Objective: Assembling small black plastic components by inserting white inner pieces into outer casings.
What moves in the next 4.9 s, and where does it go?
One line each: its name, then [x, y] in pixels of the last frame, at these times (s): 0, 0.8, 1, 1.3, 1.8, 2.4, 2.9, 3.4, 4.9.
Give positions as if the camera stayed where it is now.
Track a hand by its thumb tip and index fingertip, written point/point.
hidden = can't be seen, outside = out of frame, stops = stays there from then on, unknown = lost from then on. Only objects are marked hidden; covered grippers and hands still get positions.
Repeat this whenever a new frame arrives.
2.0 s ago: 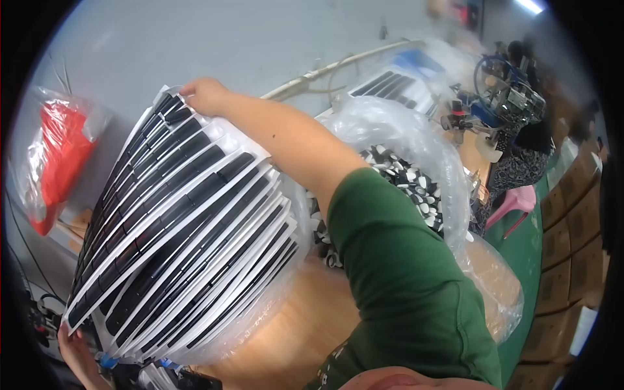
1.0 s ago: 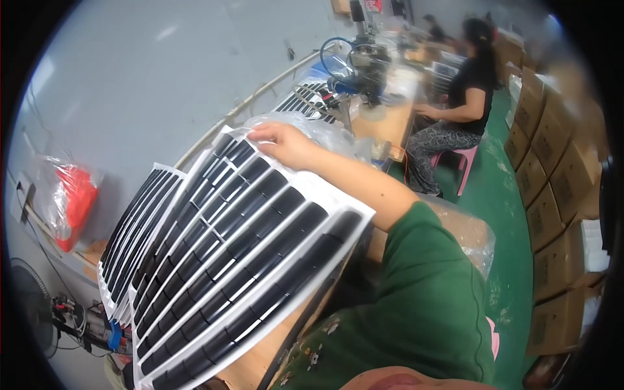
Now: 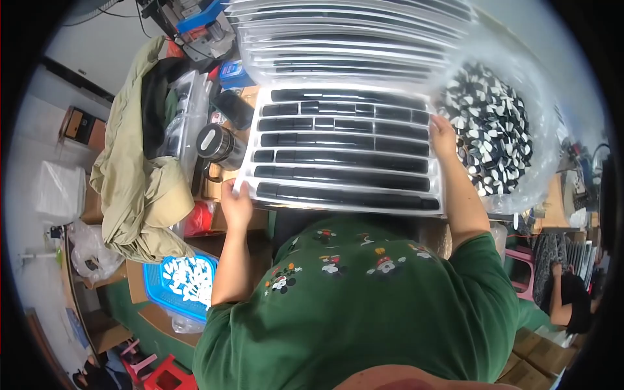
black casing 1: [430, 204] [424, 209] [424, 209] [424, 209] [419, 202] [411, 194] [407, 196] [397, 190] [418, 175]
black casing 9: [266, 189] [278, 175] stops
left hand: [243, 182]/[238, 181] [304, 60]/[260, 75] [305, 59]/[262, 70] [303, 81]/[263, 70] [319, 162]/[302, 133] [415, 197]/[415, 180] [413, 200]/[423, 189] [401, 201]/[411, 191] [414, 178]/[412, 175]
right hand: [431, 127]/[431, 116] [396, 72]/[410, 79] [393, 76]/[404, 80] [410, 88]/[417, 85] [396, 185]/[407, 159] [461, 187]/[469, 182] [455, 199]/[465, 194] [451, 199]/[462, 195] [417, 187]/[441, 159]

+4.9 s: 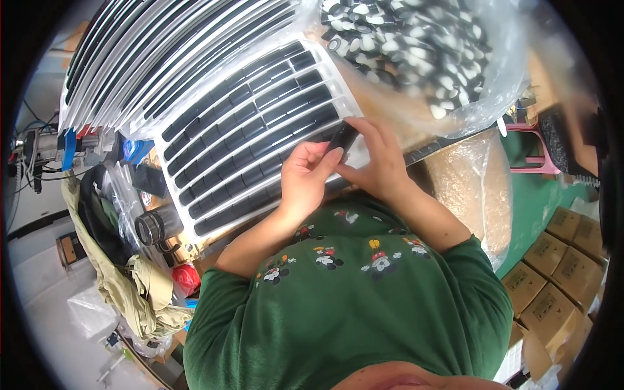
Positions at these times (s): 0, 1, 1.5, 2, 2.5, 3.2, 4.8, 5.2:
black casing 1: [340, 141] [353, 152] [359, 156] [355, 152] stops
black casing 2: hidden hidden hidden hidden [322, 168] [337, 181] [329, 167] [329, 167]
white and black insert 2: hidden hidden hidden hidden [437, 100] [353, 176] hidden hidden
left hand: [332, 153]/[330, 149] [349, 160]/[346, 159] [354, 162]/[352, 161] [356, 157]/[352, 141] [330, 173]/[325, 156] [334, 195]/[333, 171] [304, 192]/[297, 173] [307, 188]/[293, 169]
right hand: [341, 161]/[348, 117] [351, 172]/[354, 127] [351, 176]/[355, 132] [424, 102]/[434, 95] [427, 108]/[433, 98] [357, 191]/[349, 164] [420, 93]/[433, 96] [361, 130]/[365, 133]

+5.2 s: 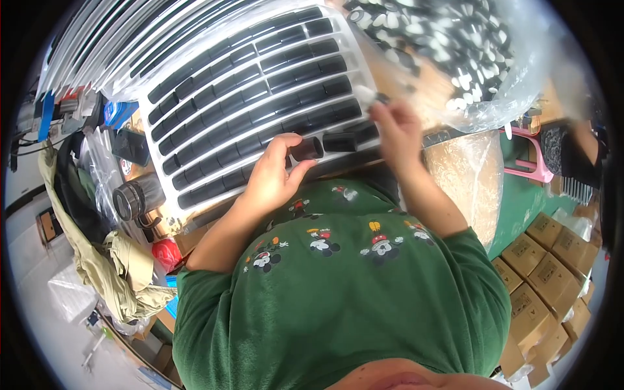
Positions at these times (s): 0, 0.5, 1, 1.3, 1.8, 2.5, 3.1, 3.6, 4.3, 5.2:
black casing 3: [306, 149] [316, 158] [348, 176] [350, 176] [347, 194] [307, 151] stops
black casing 4: hidden hidden [276, 162] [276, 162] [276, 162] [279, 160] [289, 165] [306, 186] [335, 210] [407, 128]
white and black insert 3: [371, 97] [333, 152] hidden hidden hidden hidden hidden hidden hidden hidden
white and black insert 4: hidden hidden hidden hidden hidden [415, 89] [316, 162] hidden hidden hidden
left hand: [308, 162]/[295, 140] [312, 171]/[304, 144] [340, 193]/[340, 159] [344, 196]/[343, 160] [344, 211]/[343, 174] [281, 175]/[270, 154] [299, 181]/[283, 154] [320, 207]/[311, 164] [342, 229]/[336, 189] [303, 169]/[293, 147]
right hand: [375, 107]/[378, 111] [332, 166]/[328, 143] [362, 114]/[332, 123] [371, 113]/[338, 129] [336, 142]/[314, 147] [413, 91]/[418, 80] [332, 172]/[324, 157] [332, 192]/[324, 167] [342, 153]/[320, 150] [383, 128]/[391, 122]

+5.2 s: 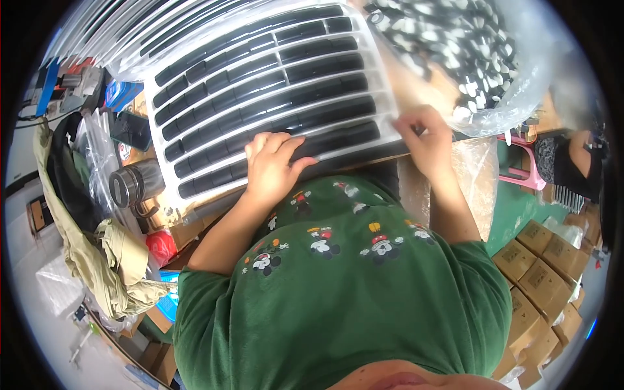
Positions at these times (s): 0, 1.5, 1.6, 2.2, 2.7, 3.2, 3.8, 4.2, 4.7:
black casing 5: hidden [269, 160] [268, 162] [296, 141] [311, 148] [290, 156] [285, 154] stops
black casing 6: [241, 169] [241, 169] [241, 169] [241, 169] [241, 169] [249, 164] [259, 157] [280, 148] [282, 152]
white and black insert 6: hidden hidden hidden hidden hidden hidden [333, 105] [294, 136] [298, 139]
left hand: [312, 163]/[304, 140] [274, 173]/[266, 152] [274, 172]/[265, 152] [307, 160]/[295, 147] [295, 150]/[317, 152] [285, 170]/[281, 148] [271, 169]/[255, 154] [296, 160]/[281, 143] [306, 166]/[290, 148]
right hand: [396, 126]/[404, 121] [422, 73]/[438, 70] [426, 73]/[440, 70] [309, 169]/[299, 122] [312, 169]/[307, 118] [423, 70]/[420, 53] [356, 107]/[353, 88] [312, 146]/[299, 134] [316, 151]/[303, 127]

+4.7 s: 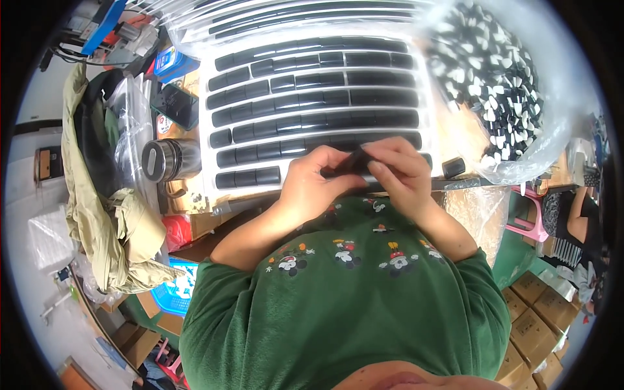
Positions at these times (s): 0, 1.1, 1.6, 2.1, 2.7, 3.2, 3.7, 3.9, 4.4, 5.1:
black casing 6: [346, 166] [390, 172] [316, 171] stops
black casing 7: [268, 175] [268, 175] [271, 172] [275, 169] [339, 145] [351, 143] [340, 153] [275, 172] stops
black casing 8: [246, 178] [246, 178] [246, 178] [246, 178] [246, 178] [246, 178] [246, 178] [245, 179] [244, 180] [334, 139]
white and black insert 7: hidden hidden hidden [464, 103] [368, 130] hidden hidden hidden hidden hidden
left hand: [357, 183]/[346, 163] [367, 180]/[379, 181] [313, 184]/[306, 159] [273, 181]/[267, 160] [344, 163]/[329, 141] [352, 165]/[344, 139] [336, 173]/[335, 158] [277, 185]/[273, 160] [240, 190]/[236, 172] [334, 153]/[324, 127]
right hand: [374, 172]/[369, 147] [364, 182]/[379, 146] [453, 100]/[452, 87] [455, 111]/[466, 98] [375, 136]/[380, 111] [351, 168]/[365, 112] [346, 170]/[345, 134] [343, 173]/[339, 153] [386, 131]/[387, 130] [455, 103]/[462, 117]

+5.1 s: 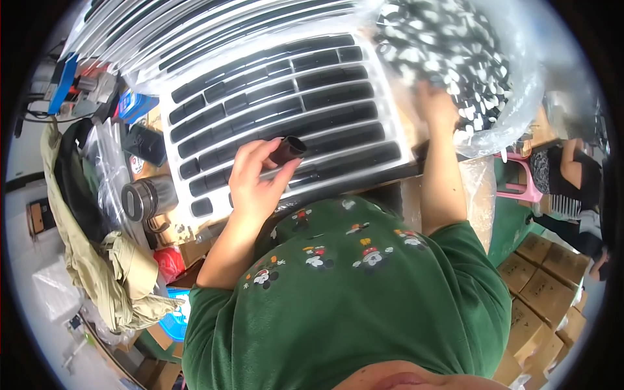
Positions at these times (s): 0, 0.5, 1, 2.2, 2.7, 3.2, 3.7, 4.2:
black casing 8: [287, 151] [302, 148] [310, 153] [247, 197] [222, 205] stops
black casing 9: [202, 208] [202, 208] [202, 208] [202, 208] [198, 208] [195, 208] [274, 154] [295, 147]
left hand: [295, 162]/[279, 140] [309, 160]/[298, 135] [315, 172]/[311, 150] [268, 202]/[255, 183] [232, 212]/[222, 194] [196, 217]/[183, 203] [283, 167]/[267, 141] [303, 159]/[289, 134]
right hand: [418, 84]/[428, 96] [339, 147]/[343, 125] [311, 182]/[304, 131] [286, 202]/[258, 171] [297, 154]/[284, 135] [445, 81]/[449, 78] [420, 84]/[429, 85] [342, 139]/[346, 115]

